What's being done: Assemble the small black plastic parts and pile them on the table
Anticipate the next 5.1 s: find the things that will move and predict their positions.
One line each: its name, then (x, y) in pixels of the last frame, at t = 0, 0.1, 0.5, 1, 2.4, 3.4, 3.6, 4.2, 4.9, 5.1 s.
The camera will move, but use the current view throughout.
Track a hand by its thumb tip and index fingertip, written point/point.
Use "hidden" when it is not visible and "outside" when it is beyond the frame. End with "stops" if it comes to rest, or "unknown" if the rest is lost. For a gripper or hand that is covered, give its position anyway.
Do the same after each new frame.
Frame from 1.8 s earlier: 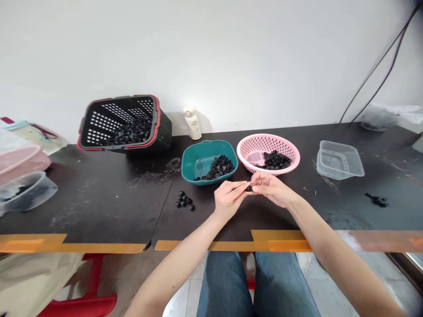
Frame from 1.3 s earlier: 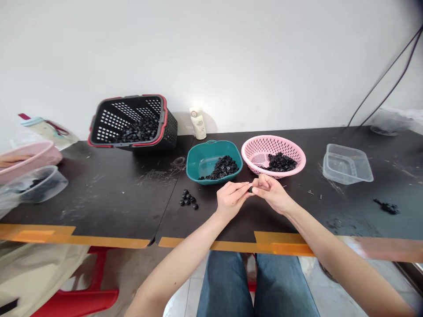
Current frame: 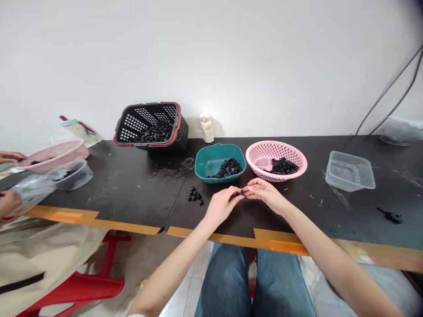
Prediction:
small black plastic cap: hidden hidden hidden hidden (250, 192) (251, 188) (253, 188) (252, 190) (250, 185) (244, 183)
small black plastic insert: hidden hidden hidden hidden hidden hidden hidden hidden (259, 167) (254, 177)
left hand: (242, 198)/(242, 191) (231, 204)/(233, 199) (199, 204)/(203, 201) (222, 168)/(221, 165) (260, 196)/(257, 191) (256, 192)/(252, 187) (258, 193)/(253, 187) (257, 194)/(259, 187) (252, 188)/(250, 184) (249, 186)/(248, 181)
right hand: (250, 188)/(249, 186) (247, 190)/(247, 190) (247, 191)/(247, 192) (297, 197)/(294, 198) (267, 180)/(264, 178) (257, 190)/(255, 189) (257, 189)/(256, 189) (267, 155)/(267, 155) (261, 168)/(256, 162) (256, 177)/(252, 173)

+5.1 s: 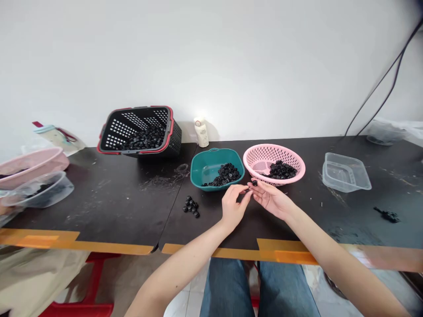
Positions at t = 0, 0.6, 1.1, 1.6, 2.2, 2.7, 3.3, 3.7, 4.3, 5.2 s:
small black plastic cap: (245, 191) (247, 191) (247, 191) (246, 192) (250, 189) (251, 191) (252, 194) (251, 194) (252, 196) (249, 194)
small black plastic insert: (254, 183) (252, 187) (251, 187) (250, 189) (252, 188) (252, 190) (253, 194) (252, 193) hidden hidden
right hand: (257, 183)/(252, 180) (255, 186)/(250, 183) (254, 188)/(251, 184) (251, 192)/(249, 188) (256, 191)/(254, 184) (256, 192)/(252, 187) (255, 195)/(255, 189) (255, 194)/(253, 189) (256, 195)/(268, 196) (256, 193)/(256, 189)

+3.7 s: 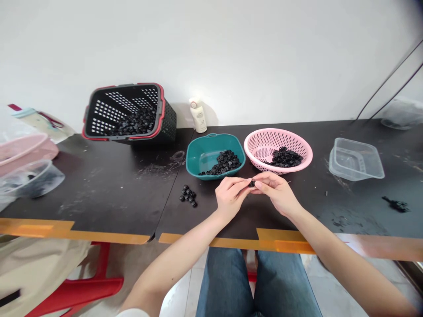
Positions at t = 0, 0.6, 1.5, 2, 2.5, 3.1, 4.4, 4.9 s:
left hand: (252, 188)/(252, 182) (254, 190)/(254, 185) (253, 189)/(254, 179) (253, 190)/(256, 181) (233, 194)/(234, 188) (199, 180)/(203, 172) (270, 192)/(264, 186) (267, 194)/(261, 188)
right hand: (256, 184)/(255, 179) (257, 185)/(270, 186) (258, 184)/(258, 178) (255, 189)/(259, 183) (252, 186)/(246, 183) (244, 194)/(242, 192) (289, 182)/(288, 182) (287, 182)/(288, 185)

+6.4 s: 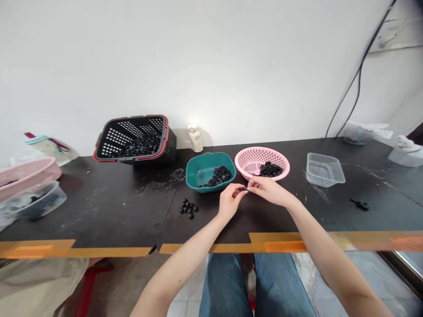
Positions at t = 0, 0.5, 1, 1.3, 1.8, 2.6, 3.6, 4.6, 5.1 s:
left hand: (247, 192)/(245, 187) (252, 195)/(250, 192) (245, 188)/(247, 192) (240, 184)/(242, 183) (239, 184)/(242, 186) (240, 189)/(239, 185) (242, 192)/(240, 187) stops
right hand: (250, 188)/(250, 190) (254, 192)/(255, 195) (246, 189)/(247, 191) (258, 159)/(256, 156) (254, 157)/(255, 154) (246, 183)/(244, 177) (245, 187)/(246, 182) (245, 187)/(247, 184) (246, 185)/(244, 182)

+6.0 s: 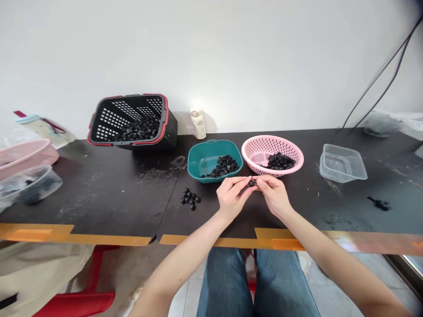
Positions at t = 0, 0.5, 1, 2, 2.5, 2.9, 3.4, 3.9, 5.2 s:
left hand: (253, 188)/(251, 178) (252, 189)/(252, 180) (254, 190)/(252, 181) (256, 191)/(253, 184) (256, 193)/(253, 188) (255, 194)/(250, 189) (254, 194)/(251, 189) (254, 194)/(251, 188) (255, 193)/(254, 184)
right hand: (256, 182)/(255, 178) (257, 185)/(256, 180) (257, 185)/(261, 187) (257, 185)/(260, 186) (259, 187)/(260, 190) (257, 192)/(256, 186) (259, 192)/(255, 188) (256, 191)/(255, 186) (259, 190)/(260, 190)

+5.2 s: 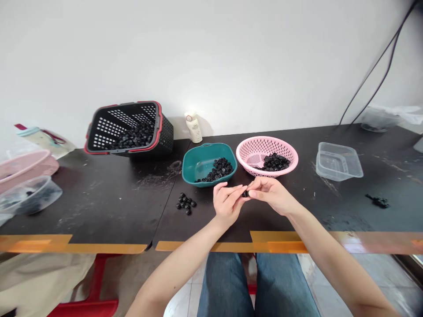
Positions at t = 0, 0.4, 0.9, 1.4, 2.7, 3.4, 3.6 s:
tiny metal spring: (315, 194) (315, 194) (315, 194) (315, 194) hidden (307, 192) (284, 189)
left hand: (247, 197)/(246, 188) (247, 196)/(246, 188) (246, 195)/(245, 186) (248, 190)/(250, 181) (216, 214)/(217, 212) (212, 169)/(212, 166) (226, 170)/(225, 170)
right hand: (250, 195)/(252, 193) (248, 194)/(255, 189) (247, 191)/(261, 190) (250, 189)/(259, 184) (301, 187)/(301, 187) (307, 191)/(309, 194) (287, 187)/(284, 188)

